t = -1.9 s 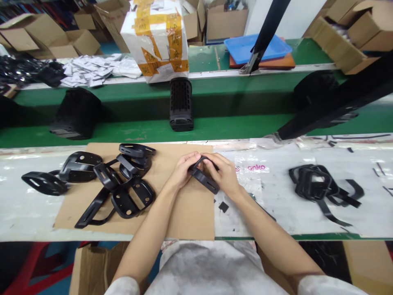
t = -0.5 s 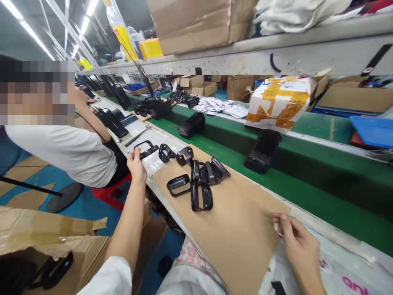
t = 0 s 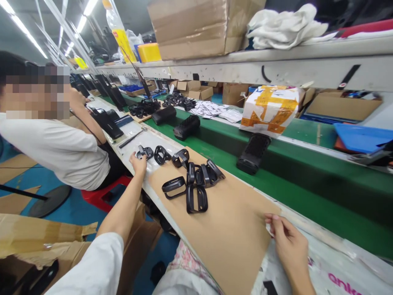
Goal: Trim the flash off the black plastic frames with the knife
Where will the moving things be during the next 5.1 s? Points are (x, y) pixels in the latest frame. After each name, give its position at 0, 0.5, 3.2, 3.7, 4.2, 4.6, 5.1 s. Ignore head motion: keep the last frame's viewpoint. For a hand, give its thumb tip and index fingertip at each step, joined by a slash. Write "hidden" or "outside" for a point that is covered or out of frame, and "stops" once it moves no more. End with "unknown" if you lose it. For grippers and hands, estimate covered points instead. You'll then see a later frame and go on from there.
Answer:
black plastic frame with handle: (180, 157) (184, 149) (248, 197) (252, 199) (254, 196) (258, 197) (257, 201)
thin black strip: hidden hidden hidden (385, 253) (285, 191) (271, 193) hidden
left hand: (144, 155)/(139, 151) (182, 152)/(182, 151) (257, 193)/(257, 191) (262, 195)/(257, 193) (258, 192)/(256, 196) (252, 185)/(250, 194) (256, 188)/(253, 194)
right hand: (272, 213)/(265, 217) (272, 213)/(262, 216) outside/(388, 285) (378, 275)/(384, 281) (280, 215)/(282, 218) (265, 217)/(256, 207) (256, 219)/(245, 209)

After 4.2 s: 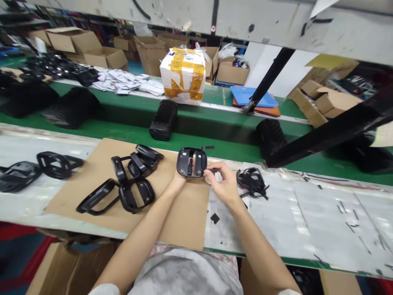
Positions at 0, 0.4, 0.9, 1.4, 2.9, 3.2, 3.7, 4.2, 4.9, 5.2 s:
black plastic frame with handle: (192, 162) (194, 162) (195, 166) (199, 175) (204, 188) (205, 189) (205, 192) (217, 178) (214, 186) (204, 172)
thin black strip: (207, 149) (201, 155) hidden hidden hidden hidden hidden hidden hidden hidden
left hand: (193, 158)/(194, 162) (187, 154)/(188, 163) (190, 156)/(190, 161) (198, 168)/(197, 165) (203, 163)/(198, 177) (204, 165)/(198, 178) (204, 169)/(195, 183) (211, 178)/(202, 182) (209, 181)/(201, 188) (198, 169)/(199, 174)
right hand: (207, 170)/(210, 171) (201, 176)/(193, 172) (196, 181)/(186, 177) (210, 170)/(211, 164) (213, 175)/(204, 172) (216, 176)/(205, 174) (218, 181)/(205, 179) (231, 173)/(222, 171) (221, 182)/(216, 178) (217, 173)/(220, 159)

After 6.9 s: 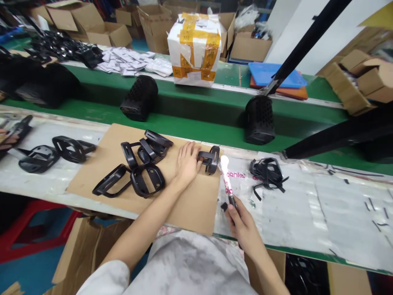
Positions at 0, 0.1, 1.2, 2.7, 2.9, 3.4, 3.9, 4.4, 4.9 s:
black plastic frame with handle: (210, 160) (210, 160) (210, 159) (218, 171) (220, 172) (217, 171) (213, 165) stops
mallet with white wrapped head and black grip: (230, 197) (226, 198) (219, 198) (260, 177) (248, 176) (239, 160) (241, 193) (232, 202) (243, 200)
left hand: (199, 159)/(200, 148) (200, 159)/(200, 148) (199, 159)/(201, 149) (224, 170)/(217, 181) (215, 169)/(215, 180) (209, 169)/(209, 160) (204, 164)/(207, 151) stops
right hand: (226, 204)/(223, 197) (223, 203)/(219, 195) (223, 200)/(219, 193) (229, 193)/(230, 185) (226, 188)/(230, 194) (226, 167)/(226, 173) (238, 198)/(231, 190) (232, 206)/(226, 196) (241, 208)/(234, 198)

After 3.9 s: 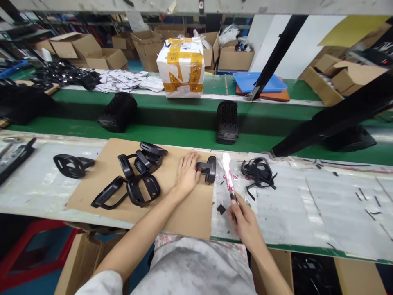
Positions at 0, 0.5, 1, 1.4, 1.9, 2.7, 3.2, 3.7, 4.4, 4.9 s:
black plastic frame with handle: (208, 169) (208, 169) (209, 168) (209, 170) (194, 158) (208, 170) (210, 172) (210, 177) (213, 177) (207, 175)
mallet with white wrapped head and black grip: (232, 192) (227, 203) (237, 200) (232, 201) (228, 191) (230, 196) stops
left hand: (198, 169)/(200, 156) (198, 169)/(199, 158) (198, 169)/(199, 157) (198, 170)/(199, 158) (192, 153)/(198, 157) (211, 157)/(205, 154) (203, 156)/(202, 158) (205, 159)/(204, 168) (205, 157)/(204, 176) (201, 153)/(203, 170)
right hand: (231, 198)/(226, 191) (227, 206)/(222, 198) (235, 207)/(230, 199) (232, 207)/(225, 200) (230, 198)/(227, 189) (211, 159)/(208, 154) (212, 162)/(209, 158) (211, 163)/(209, 161) (210, 164)/(207, 161) (210, 163)/(207, 158)

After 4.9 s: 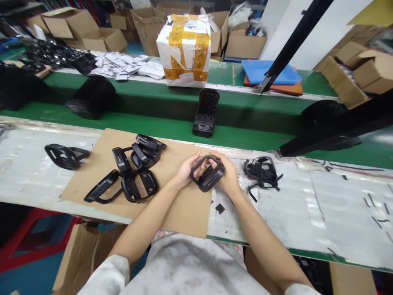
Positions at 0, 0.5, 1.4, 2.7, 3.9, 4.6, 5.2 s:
black plastic frame with handle: (207, 173) (218, 166) (213, 169) outside hidden hidden hidden
black plastic frame with handle: (150, 144) (150, 144) (150, 144) (150, 144) (171, 149) (185, 184) (194, 179)
left hand: (202, 149)/(203, 168) (204, 155)/(209, 161) (206, 161)/(198, 171) outside (161, 149)/(163, 145) (173, 175)/(178, 174) (195, 163)/(195, 159)
right hand: (211, 160)/(208, 155) (223, 154)/(222, 148) (215, 158)/(217, 145) (208, 160)/(210, 160) (240, 169)/(233, 166) (267, 160)/(260, 158) (279, 149)/(280, 151)

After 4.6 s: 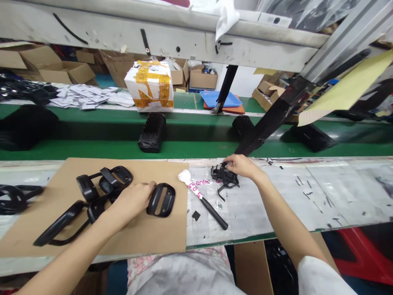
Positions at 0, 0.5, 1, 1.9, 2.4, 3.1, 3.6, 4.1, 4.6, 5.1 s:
black plastic frame with handle: (161, 200) (168, 192) (173, 175) (178, 180) (177, 175) (179, 177) (186, 171) (183, 174) (174, 175) (176, 171)
thin black strip: hidden (225, 153) (178, 161) hidden hidden hidden hidden hidden hidden hidden
left hand: (147, 192)/(153, 191) (166, 176)/(167, 173) (172, 162)/(175, 168) (175, 172)/(173, 172) (166, 161)/(170, 169) (168, 163)/(168, 173) (185, 178)/(180, 185) (182, 176)/(182, 181) (162, 171)/(166, 166) (166, 174)/(166, 163)
right hand: (228, 164)/(223, 163) (230, 154)/(232, 155) (182, 163)/(184, 163) (184, 169)/(185, 167) (180, 179)/(180, 156) (186, 177)/(179, 156) (181, 180)/(188, 152) (176, 185)/(181, 156) (195, 200)/(192, 182) (206, 203)/(202, 197)

